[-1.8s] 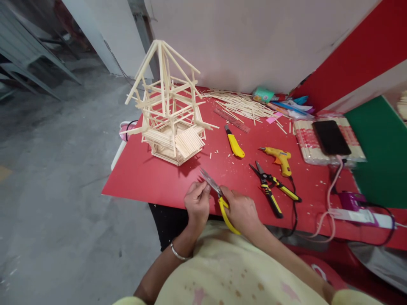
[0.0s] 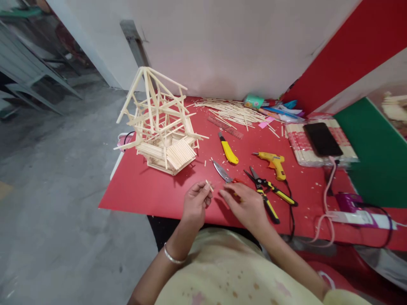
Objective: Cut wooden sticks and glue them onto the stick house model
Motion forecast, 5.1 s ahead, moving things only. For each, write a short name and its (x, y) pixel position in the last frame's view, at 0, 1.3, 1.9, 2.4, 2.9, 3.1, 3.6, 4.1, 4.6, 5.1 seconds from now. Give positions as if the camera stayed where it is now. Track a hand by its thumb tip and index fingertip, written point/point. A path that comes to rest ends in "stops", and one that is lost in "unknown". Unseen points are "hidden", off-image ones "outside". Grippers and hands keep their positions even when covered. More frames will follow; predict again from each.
yellow utility knife: (228, 149) (228, 149) (228, 149) (227, 148) (232, 174) (231, 177) (236, 182) (260, 172) (241, 192) (284, 163)
short wooden stick: (209, 186) (213, 183) (218, 180) (216, 168) hidden hidden hidden (225, 181) (224, 183) (221, 196)
left hand: (209, 185)/(208, 185) (216, 184)/(214, 182) (223, 184)/(219, 181) (220, 172)/(216, 171) (219, 172)/(219, 175) (218, 175)/(218, 178) (223, 181)/(223, 183) (226, 187)/(224, 183) (227, 190)/(225, 188) (227, 199)/(225, 194)
right hand: (227, 191)/(225, 188) (238, 197)/(234, 182) (257, 176)/(254, 171) (223, 149)/(228, 146) (239, 183)/(234, 168) (237, 185)/(233, 170) (244, 190)/(239, 175) (270, 181)/(270, 162) (252, 201)/(247, 184) (277, 180)/(278, 162)

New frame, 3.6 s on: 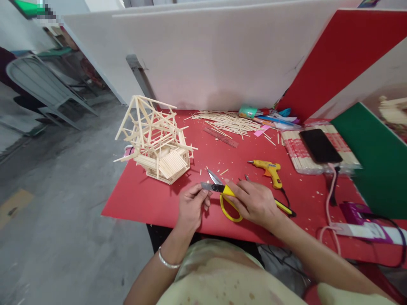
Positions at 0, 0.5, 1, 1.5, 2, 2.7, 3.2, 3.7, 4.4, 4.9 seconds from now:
yellow utility knife: (226, 191) (247, 181) (230, 200) (270, 172) (230, 204) (231, 200) (225, 201) (246, 172) (222, 158) (222, 158)
yellow hot glue gun: (270, 168) (270, 168) (270, 168) (270, 168) (270, 168) (270, 168) (270, 168) (270, 168) (270, 168) (280, 175)
short wooden stick: hidden (210, 189) (209, 191) (204, 203) (209, 195) (206, 199) (201, 193) (199, 200) (195, 190) (167, 190)
left hand: (209, 189)/(210, 191) (210, 195)/(210, 191) (211, 197)/(211, 196) (209, 206)/(210, 202) (209, 202)/(210, 204) (204, 207)/(203, 209) (202, 199)/(202, 198) (198, 204)/(198, 199) (195, 189)/(197, 193) (169, 196)/(174, 196)
right hand: (231, 198)/(227, 183) (254, 189)/(253, 170) (236, 209)/(231, 192) (260, 188)/(261, 170) (237, 213)/(231, 196) (244, 198)/(239, 182) (228, 210)/(223, 194) (249, 183)/(250, 170) (273, 174)/(281, 171) (282, 181)/(283, 176)

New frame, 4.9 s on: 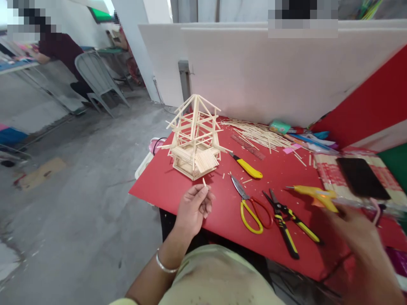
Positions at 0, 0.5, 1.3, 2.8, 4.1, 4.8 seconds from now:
yellow hot glue gun: (318, 196) (305, 184) (248, 164) (222, 157) (229, 164) (271, 162)
short wooden stick: (204, 182) (207, 186) (199, 181) (196, 174) (197, 170) (194, 174)
left hand: (207, 188)/(208, 189) (208, 191)/(209, 194) (199, 186)/(201, 191) (197, 179)/(200, 183) (200, 175)/(199, 178) (197, 180)/(199, 182)
right hand: (320, 201)/(319, 198) (281, 201)/(290, 200) (238, 179)/(254, 175) (226, 167)/(233, 159) (233, 175)/(239, 167) (270, 173)/(273, 181)

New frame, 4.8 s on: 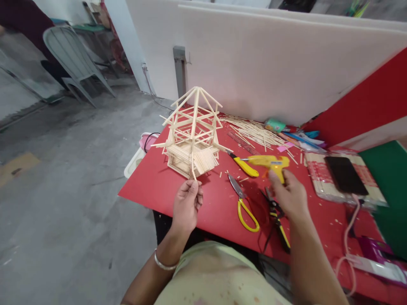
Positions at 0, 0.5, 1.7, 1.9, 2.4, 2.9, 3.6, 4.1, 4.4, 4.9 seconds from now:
yellow hot glue gun: (272, 163) (288, 180) stops
short wooden stick: (194, 176) (200, 178) (199, 179) (200, 172) (198, 170) (199, 169) stops
left hand: (198, 183)/(200, 185) (201, 185)/(205, 184) (199, 189)/(206, 190) (187, 179)/(192, 179) (191, 171)/(188, 170) (193, 168)/(191, 170) (196, 169)/(192, 173) (196, 176)/(195, 166) (197, 177)/(197, 165) (197, 177)/(198, 164)
right hand: (271, 174)/(273, 181) (237, 194)/(233, 187) (205, 191)/(202, 185) (206, 183)/(202, 178) (205, 179)/(201, 174) stops

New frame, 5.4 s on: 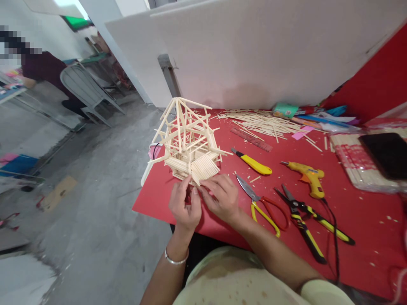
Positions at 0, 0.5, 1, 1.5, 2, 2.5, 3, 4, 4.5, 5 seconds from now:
left hand: (194, 190)/(192, 177) (195, 190)/(192, 177) (194, 191)/(191, 178) (193, 190)/(189, 178) (193, 191)/(189, 178) (194, 192)/(191, 178) (195, 193)/(192, 178) (185, 187)/(188, 190) (187, 184)/(189, 191) (187, 188)/(193, 192)
right hand: (204, 189)/(201, 184) (204, 190)/(200, 186) (204, 191)/(199, 188) (204, 191)/(200, 186) (204, 189)/(203, 185) (204, 190)/(199, 187) (205, 192)/(202, 189) (204, 195)/(200, 189) (204, 194)/(199, 188) (213, 196)/(209, 190)

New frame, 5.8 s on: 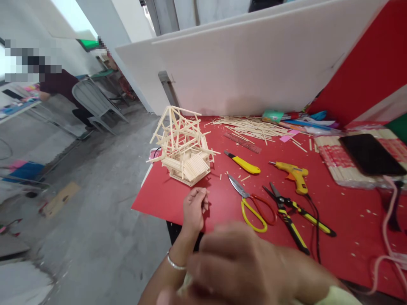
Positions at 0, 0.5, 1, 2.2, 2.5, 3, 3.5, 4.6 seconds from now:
short wooden stick: hidden hidden hidden (260, 136) (243, 165) (251, 174) (240, 166) (242, 166)
left hand: (205, 188)/(207, 194) (216, 189)/(217, 190) (237, 173)/(237, 175) (240, 167)/(240, 168) (243, 167)/(243, 169) (252, 175)/(252, 182) (241, 167)/(243, 172) (243, 169)/(242, 176)
right hand: (199, 261)/(193, 253) (241, 184)/(233, 179) (261, 150)/(260, 149) (265, 137)/(264, 139) (253, 165)/(246, 165) (260, 172)/(253, 173) (285, 174)/(281, 171) (291, 222)/(302, 205)

